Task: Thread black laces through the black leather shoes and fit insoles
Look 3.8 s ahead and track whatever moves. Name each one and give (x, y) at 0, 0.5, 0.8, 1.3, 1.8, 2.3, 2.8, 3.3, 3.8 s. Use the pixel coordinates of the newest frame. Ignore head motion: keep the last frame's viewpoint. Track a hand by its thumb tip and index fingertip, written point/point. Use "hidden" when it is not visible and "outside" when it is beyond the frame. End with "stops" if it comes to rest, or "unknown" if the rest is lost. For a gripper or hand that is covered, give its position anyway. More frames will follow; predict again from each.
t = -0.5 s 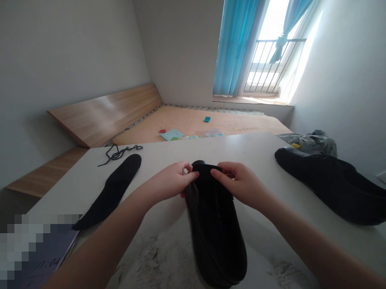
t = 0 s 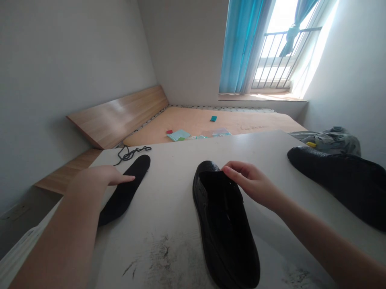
black leather shoe: (225, 223) (224, 225) (224, 225) (224, 225) (224, 225) (225, 231) (222, 234) (223, 234) (214, 241)
black insole: (133, 187) (139, 185) (171, 167) (235, 201) (246, 205) (302, 252) (282, 273) (317, 273) (263, 269)
right hand: (221, 168)/(223, 181) (221, 168)/(221, 179) (223, 167)/(218, 168) (229, 178)/(231, 181) (231, 198)/(235, 176) (270, 230)/(279, 230) (247, 229)/(267, 255) (247, 214)/(270, 233) (221, 215)/(222, 217)

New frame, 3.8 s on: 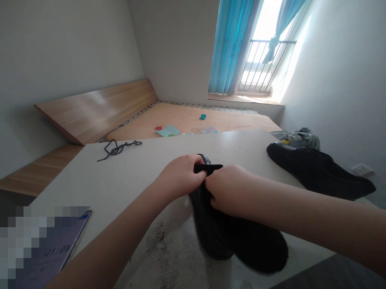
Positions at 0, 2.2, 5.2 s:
black leather shoe: (208, 218) (225, 215) (228, 215)
black insole: (247, 234) (246, 209) (244, 210)
left hand: (206, 173)/(205, 174) (212, 185)/(197, 199) (213, 184)/(203, 203)
right hand: (214, 197)/(214, 199) (257, 213)/(254, 217) (278, 220)/(254, 214)

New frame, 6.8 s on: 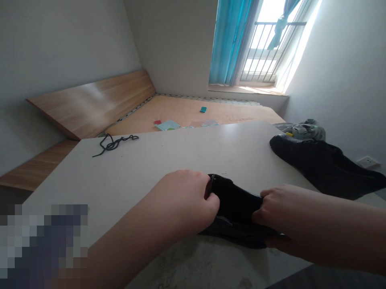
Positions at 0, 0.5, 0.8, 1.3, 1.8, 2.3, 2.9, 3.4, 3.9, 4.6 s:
black leather shoe: (230, 214) (231, 224) (230, 218) (226, 228) (225, 219) (211, 213) (214, 212) (220, 217) stops
black shoelace: (113, 143) (113, 143) (113, 143) (113, 143) (113, 143) (103, 144) (138, 151) (220, 138) (197, 117) (181, 110)
left hand: (212, 190)/(203, 206) (213, 174)/(208, 183) (211, 197)/(215, 205) (210, 183)/(213, 188) (215, 181)/(217, 181) (147, 138)/(138, 128) (154, 139)/(152, 141) (224, 135)/(233, 139) (173, 108)/(179, 123) (77, 84)/(67, 71)
right hand: (274, 236)/(267, 238) (254, 265)/(255, 251) outside/(236, 258) (224, 180)/(224, 184) (223, 195)/(224, 203) (222, 180)/(233, 192) (218, 184)/(228, 190) (216, 166)/(202, 157) (237, 125)/(245, 141) (272, 122)/(265, 124)

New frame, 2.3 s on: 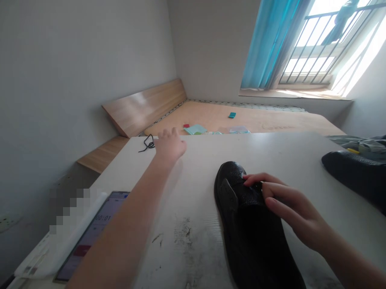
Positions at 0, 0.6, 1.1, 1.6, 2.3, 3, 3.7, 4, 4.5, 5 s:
black leather shoe: (250, 226) (254, 227) (261, 234) (261, 234) (261, 234) (262, 237) (261, 237) (262, 238) (258, 236) (258, 236)
black shoelace: (150, 143) (173, 152) (269, 151) (240, 127) (220, 118) (228, 158) (235, 158) (235, 158) (256, 158) (256, 172)
left hand: (184, 141)/(177, 132) (189, 142)/(186, 144) (274, 148)/(283, 153) (219, 118)/(225, 133) (148, 98)/(147, 90) (261, 187)/(253, 192) (255, 188)/(251, 191) (257, 187)/(252, 190) (253, 149)/(243, 159) (262, 137)/(262, 157)
right hand: (263, 195)/(275, 211) (257, 198)/(269, 207) (261, 179)/(242, 167) (282, 137)/(292, 155) (330, 134)/(319, 136) (262, 161)/(256, 162) (260, 187)/(260, 189) (260, 189)/(261, 186) (273, 169)/(274, 180) (254, 147)/(248, 164)

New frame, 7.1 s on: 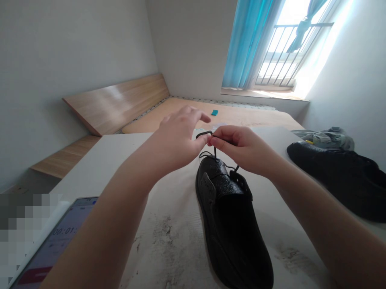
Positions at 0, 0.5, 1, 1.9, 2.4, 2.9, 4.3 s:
black shoelace: (213, 149) (210, 152) (174, 163) (179, 190) (179, 192) (213, 149) (221, 145)
left hand: (211, 136)/(208, 127) (207, 146)/(207, 161) unknown
right hand: (208, 139)/(217, 150) (207, 144)/(222, 155) (208, 154)/(212, 166) (212, 178)/(207, 184) (209, 181)/(209, 184) (217, 146)/(217, 152) (222, 122)/(211, 122)

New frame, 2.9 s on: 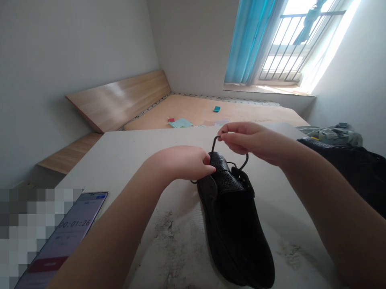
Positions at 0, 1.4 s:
black shoelace: (215, 144) (223, 141)
left hand: (216, 170)/(205, 177) (236, 121)/(235, 131)
right hand: (219, 142)/(219, 147) (224, 117)/(213, 117)

